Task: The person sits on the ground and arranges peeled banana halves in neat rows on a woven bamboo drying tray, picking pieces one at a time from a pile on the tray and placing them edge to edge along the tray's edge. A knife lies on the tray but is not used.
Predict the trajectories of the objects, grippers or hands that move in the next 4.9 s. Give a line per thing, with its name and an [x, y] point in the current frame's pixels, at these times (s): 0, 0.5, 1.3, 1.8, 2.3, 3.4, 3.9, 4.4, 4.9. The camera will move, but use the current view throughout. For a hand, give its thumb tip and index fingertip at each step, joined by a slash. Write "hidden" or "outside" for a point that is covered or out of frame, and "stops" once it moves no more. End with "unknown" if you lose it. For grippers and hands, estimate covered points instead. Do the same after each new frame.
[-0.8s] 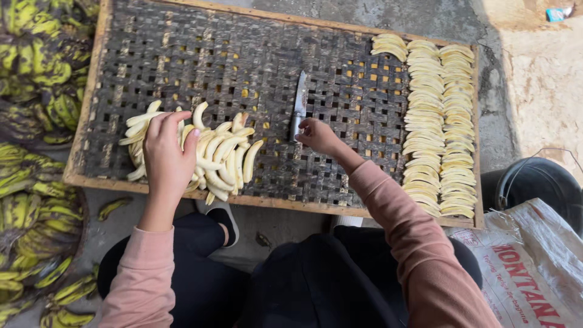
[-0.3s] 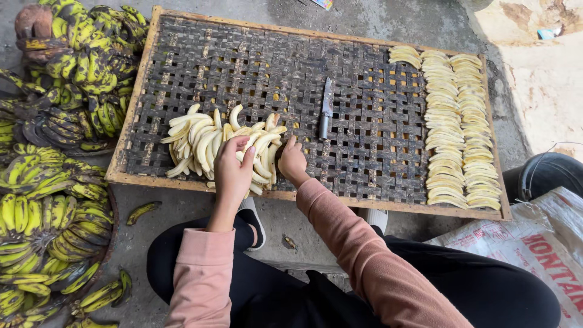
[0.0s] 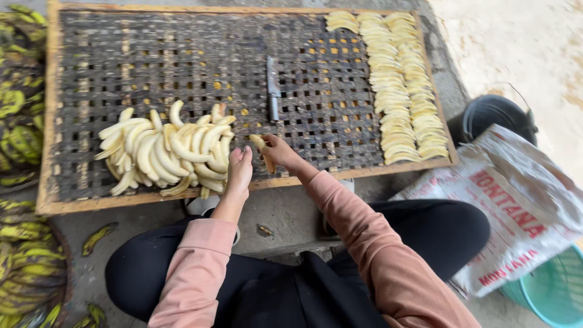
peeled banana piece: [263, 150] [356, 150] [379, 161] [364, 160] stops
peeled banana half: hidden hidden hidden hidden hidden hidden [178, 129] [291, 109] [355, 152]
left hand: [248, 140]/[242, 140] [328, 137]/[335, 139] [356, 149]/[358, 148] [341, 170]/[337, 159] [342, 159]/[333, 148] [165, 132]/[152, 121] [149, 123]/[152, 130] [177, 120]/[177, 120] [295, 117]/[291, 116]
right hand: [258, 149]/[256, 138] [346, 147]/[346, 138] [384, 150]/[381, 145] [356, 155]/[358, 151] [355, 154]/[358, 149] [242, 134]/[242, 138] [195, 140]/[175, 121] [299, 112]/[293, 103] [354, 152]/[351, 149]

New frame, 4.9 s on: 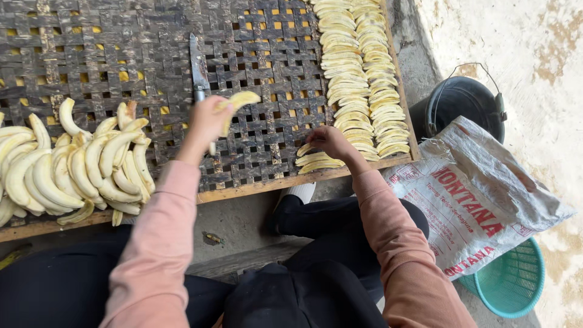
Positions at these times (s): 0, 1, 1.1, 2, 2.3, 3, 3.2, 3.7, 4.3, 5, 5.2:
peeled banana piece: [236, 101] [298, 121] [293, 117] [309, 136] stops
handful of peeled banana pieces: hidden hidden hidden [127, 112] [109, 78] [251, 127] [211, 148] [210, 152] [281, 152] [279, 122] [264, 115]
thin banana slice: hidden hidden hidden hidden hidden [245, 100] [237, 101] [271, 112] [307, 125] stops
left hand: [233, 108]/[230, 107] [293, 100]/[293, 90] [305, 112]/[284, 96] [122, 120]/[118, 114] [124, 85]/[101, 72] [236, 108]/[240, 103] [195, 131]/[193, 122] [198, 135]/[192, 129] [283, 135]/[277, 132] [285, 112]/[278, 106] [265, 98]/[261, 95]
right hand: [308, 144]/[305, 141] [305, 122]/[300, 114] [308, 120]/[304, 114] [310, 132]/[309, 125] [307, 126]/[304, 120] [293, 116]/[291, 105] [236, 102]/[235, 94] [233, 111]/[231, 100] [317, 124]/[313, 118] [290, 109]/[290, 103] [305, 111]/[307, 105]

